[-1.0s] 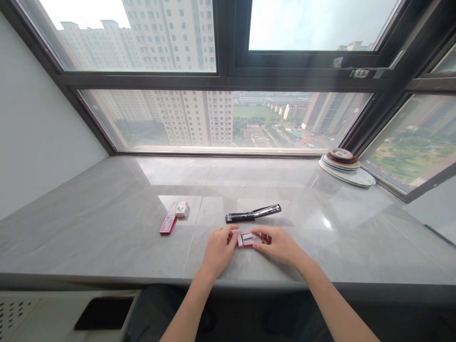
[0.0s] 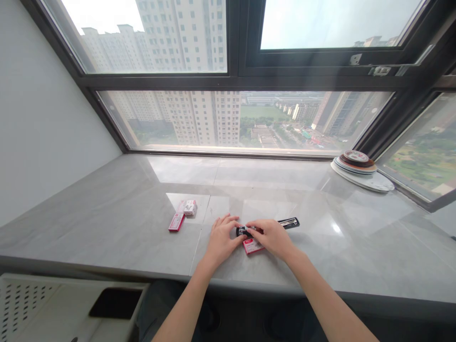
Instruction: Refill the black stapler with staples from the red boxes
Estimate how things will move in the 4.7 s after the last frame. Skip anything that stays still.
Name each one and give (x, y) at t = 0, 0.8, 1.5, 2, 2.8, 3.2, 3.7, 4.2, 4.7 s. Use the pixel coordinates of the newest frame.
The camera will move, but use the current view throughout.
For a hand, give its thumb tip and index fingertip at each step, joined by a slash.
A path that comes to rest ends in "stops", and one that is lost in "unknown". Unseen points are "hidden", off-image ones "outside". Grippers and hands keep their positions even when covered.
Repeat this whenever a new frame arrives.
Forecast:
black stapler: (269, 226) (268, 228) (258, 221) (266, 227) (255, 229) stops
red staple box: (252, 246) (252, 246) (252, 246) (236, 235) (248, 242) stops
red staple box: (176, 222) (176, 222) (176, 222) (176, 222) (183, 229) (236, 233) (246, 237) stops
red staple box: (180, 207) (180, 207) (180, 207) (180, 207) (180, 207) (180, 207) (180, 207) (180, 207) (209, 230)
left hand: (245, 236)/(244, 230) (245, 235)/(244, 229) (237, 235)/(248, 225) (237, 245)/(242, 224) (188, 230)/(182, 220) (239, 243)/(237, 223) (257, 257)/(252, 231) (183, 208)/(184, 196) (206, 241)/(205, 221)
right hand: (250, 229)/(245, 229) (285, 227)/(284, 227) (259, 223)/(260, 222) (267, 227)/(264, 222) (255, 228)/(256, 223) stops

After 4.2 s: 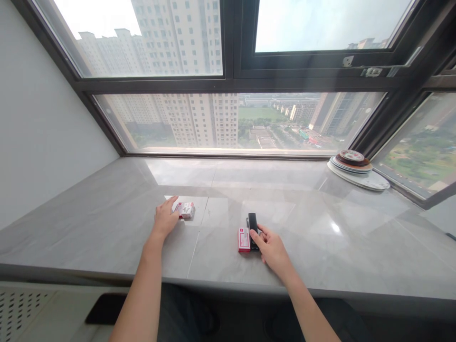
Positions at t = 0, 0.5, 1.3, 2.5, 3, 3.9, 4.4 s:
black stapler: (253, 231) (252, 231) (253, 231) (252, 230) (307, 224) (336, 225) (336, 225)
red staple box: (244, 250) (244, 250) (244, 250) (244, 247) (305, 240) (326, 238) (326, 238)
red staple box: (244, 238) (244, 238) (244, 238) (244, 243) (304, 237) (327, 234) (327, 234)
red staple box: (177, 210) (206, 233) (244, 234) (244, 235) (302, 229) (329, 229) (329, 229)
small white patterned box: (187, 209) (187, 209) (187, 209) (240, 218) (291, 212) (315, 214) (315, 214)
left hand: (180, 210)/(182, 198) (203, 243)/(203, 223) (249, 251)/(247, 224) (241, 220)/(241, 221) (299, 220)/(293, 213) (232, 233)/(232, 217) (231, 234)/(231, 217)
right hand: (254, 231)/(254, 226) (253, 231)/(253, 225) (254, 231)/(252, 226) (247, 251)/(247, 232) (305, 245)/(302, 236) (262, 236)/(259, 218) unknown

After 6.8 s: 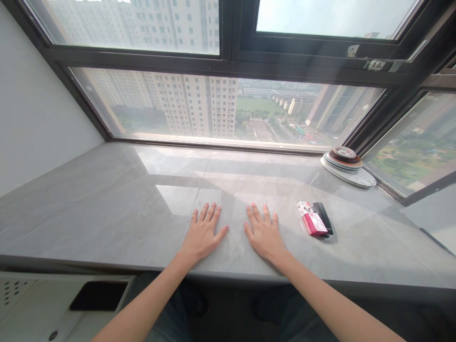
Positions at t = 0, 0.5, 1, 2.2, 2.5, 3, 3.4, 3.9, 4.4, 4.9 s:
black stapler: (323, 219) (323, 219) (323, 219) (323, 219) (318, 219) (227, 214) (243, 222) stops
red staple box: (313, 231) (313, 231) (313, 231) (313, 231) (306, 230) (218, 229) (216, 226) (214, 222) (214, 222) (230, 241)
red staple box: (314, 227) (314, 227) (314, 227) (314, 227) (307, 228) (219, 225) (213, 222) (195, 203) (191, 207) (191, 207)
red staple box: (316, 222) (316, 222) (316, 222) (316, 222) (310, 223) (219, 219) (212, 216) (189, 202) (175, 226) (175, 226)
small white patterned box: (304, 208) (304, 208) (304, 208) (304, 208) (299, 208) (219, 203) (210, 199) stops
left hand: (226, 227)/(223, 207) (226, 228)/(224, 207) (226, 228)/(224, 207) (224, 226)/(224, 207) (224, 226)/(224, 207) (216, 218)/(217, 205) (218, 219)/(210, 204) (195, 202)/(190, 195) (208, 222)/(209, 214) (234, 248)/(234, 230)

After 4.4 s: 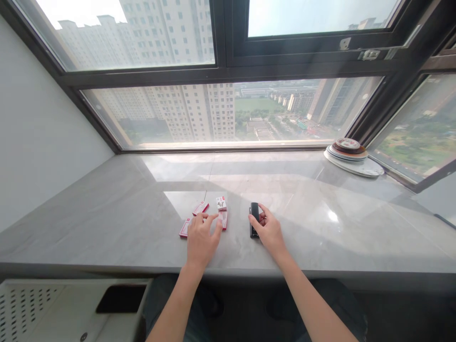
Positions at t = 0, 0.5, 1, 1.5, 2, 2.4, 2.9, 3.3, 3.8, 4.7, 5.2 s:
black stapler: (254, 219) (252, 218) (242, 214) (256, 218) (257, 217) (257, 217) (261, 216) (257, 219) (257, 219) (238, 216) (245, 214)
red staple box: (223, 220) (240, 237) (241, 237) (241, 237) (248, 235) (242, 235) (236, 234) (240, 235) (246, 233) (245, 233) (214, 230)
left hand: (218, 220)/(218, 213) (244, 244)/(242, 227) (239, 245)/(241, 225) (234, 243)/(237, 232) (234, 243)/(236, 233) (234, 243)/(237, 232) (234, 241)/(237, 227) (233, 241)/(236, 230) (234, 232)/(236, 239) (247, 238)/(240, 227) (216, 230)/(212, 231)
right hand: (253, 215)/(258, 205) (257, 220)/(252, 212) (239, 207)/(242, 207) (277, 219)/(274, 227) (256, 231)/(260, 239) (243, 220)/(243, 222) (233, 217)/(231, 220) (243, 240)/(241, 240) (258, 232)/(261, 239) (239, 220)/(240, 215) (247, 215)/(249, 212)

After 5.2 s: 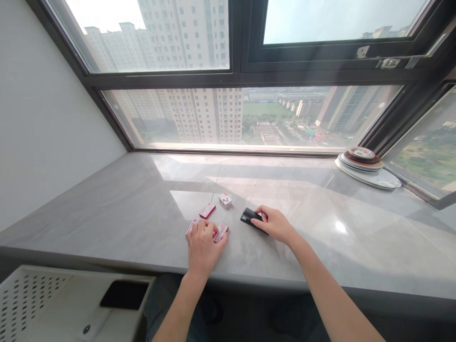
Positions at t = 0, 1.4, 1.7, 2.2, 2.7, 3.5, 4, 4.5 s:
black stapler: (254, 219) (242, 226) (217, 223) (196, 213) (202, 211) stops
red staple box: (221, 234) hidden hidden hidden hidden (187, 223) stops
red staple box: (207, 210) (216, 207) (202, 209) (193, 207) (185, 205) stops
small white patterned box: (226, 200) (225, 210) (210, 211) (189, 205) stops
left hand: (223, 234)/(219, 235) (226, 222)/(229, 212) (210, 224)/(213, 213) (190, 214)/(195, 206) (203, 219)/(207, 211) (249, 234)/(248, 216) unknown
right hand: (255, 221)/(256, 218) (240, 226)/(239, 217) (214, 225)/(212, 216) (196, 216)/(197, 208) (266, 230)/(263, 215) (263, 238)/(263, 219) unknown

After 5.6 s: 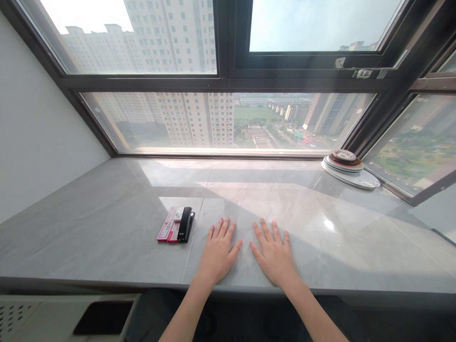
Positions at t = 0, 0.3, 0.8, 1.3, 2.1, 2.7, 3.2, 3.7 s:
black stapler: (186, 224) (186, 224) (186, 224) (186, 224) (186, 224) (182, 225) (230, 225) (250, 225)
left hand: (240, 242)/(238, 224) (239, 241)/(237, 223) (239, 241)/(237, 224) (239, 242)/(237, 224) (239, 242)/(237, 224) (226, 255)/(233, 236) (229, 247)/(232, 237) (234, 246)/(235, 228)

